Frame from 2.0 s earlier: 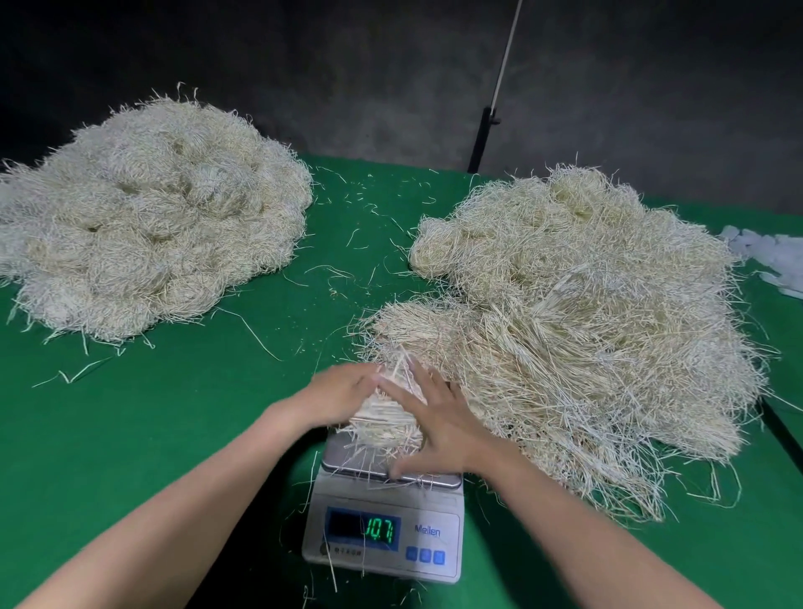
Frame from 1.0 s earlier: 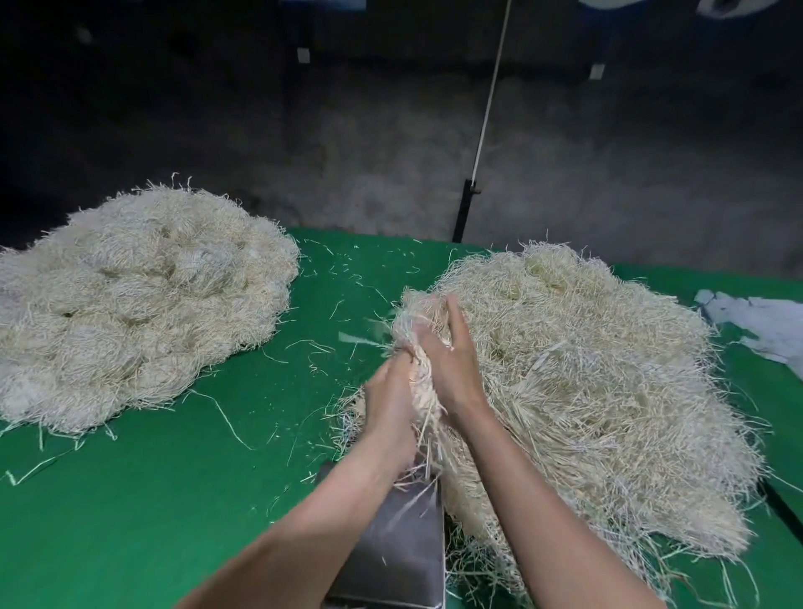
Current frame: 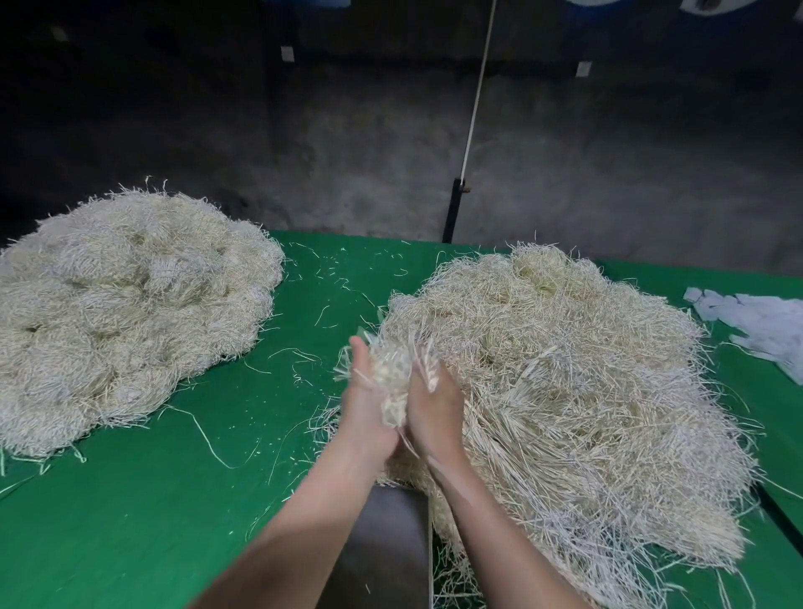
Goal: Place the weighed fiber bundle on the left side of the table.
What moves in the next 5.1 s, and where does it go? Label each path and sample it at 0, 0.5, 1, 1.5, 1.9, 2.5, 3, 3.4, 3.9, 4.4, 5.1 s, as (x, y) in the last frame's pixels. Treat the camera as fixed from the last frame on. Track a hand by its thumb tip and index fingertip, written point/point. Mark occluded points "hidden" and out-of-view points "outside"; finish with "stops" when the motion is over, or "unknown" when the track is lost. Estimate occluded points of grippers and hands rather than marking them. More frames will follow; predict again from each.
small bundle of pale fiber: (398, 377) (406, 439) (451, 369) (411, 411) (407, 413) (414, 377) (433, 412) (397, 388) (410, 402) (435, 381) (415, 387)
left hand: (355, 333)/(408, 350) (386, 364)/(398, 370) (379, 369)/(387, 382) (396, 355)/(407, 378) (389, 347)/(411, 378) (411, 340)/(436, 356) (417, 364)/(431, 376) (410, 369)/(416, 382) (385, 349)/(396, 369) (426, 339)/(419, 358) (413, 366)/(427, 378)
right hand: (410, 356)/(405, 352) (388, 346)/(402, 314) (482, 339)/(469, 354) (412, 364)/(410, 388) (419, 358)/(413, 396) (438, 357)/(423, 353) (442, 362)/(428, 371) (416, 380)/(400, 392) (396, 430)/(443, 339) (468, 327)/(454, 328) (444, 359)/(427, 388)

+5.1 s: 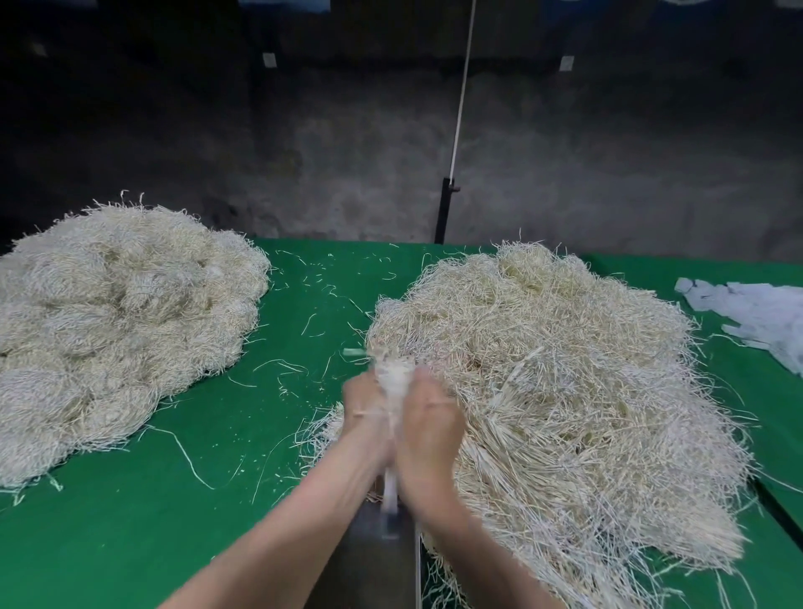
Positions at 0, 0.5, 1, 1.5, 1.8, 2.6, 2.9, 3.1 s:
small bundle of pale fiber: (393, 399) (400, 414) (402, 411) (382, 422) (400, 424) (405, 429) (408, 452) (399, 473)
left hand: (391, 377)/(405, 389) (396, 329)/(387, 340) (375, 359)/(396, 382) (364, 348)/(359, 380) (373, 349)/(363, 357) (366, 386)/(375, 414) (338, 398)/(347, 396) (378, 396)/(391, 380)
right hand: (421, 369)/(403, 401) (408, 353)/(409, 357) (418, 346)/(408, 388) (405, 377)/(401, 398) (409, 357)/(403, 362) (363, 443)/(408, 379) (414, 395)/(438, 401) (377, 408)/(402, 395)

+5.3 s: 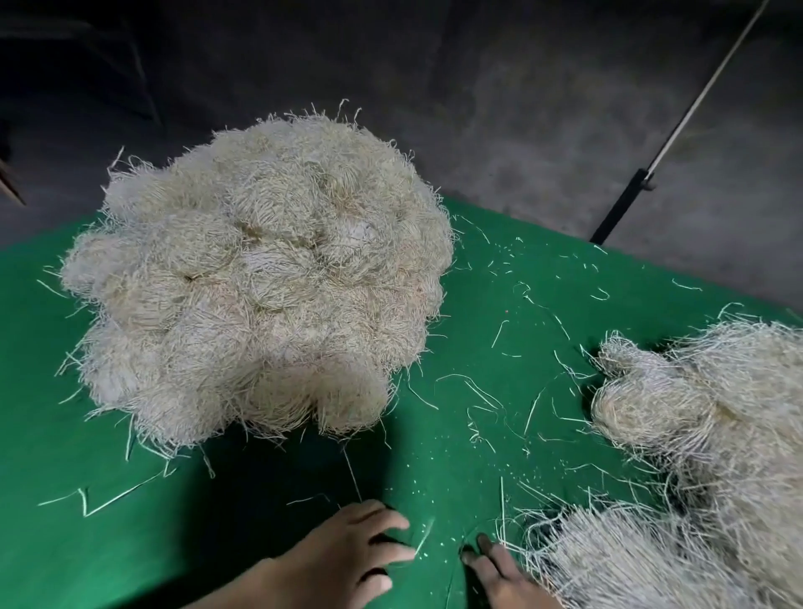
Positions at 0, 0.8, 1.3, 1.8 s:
small bundle of pale fiber: (350, 394) (339, 366) (342, 352) hidden

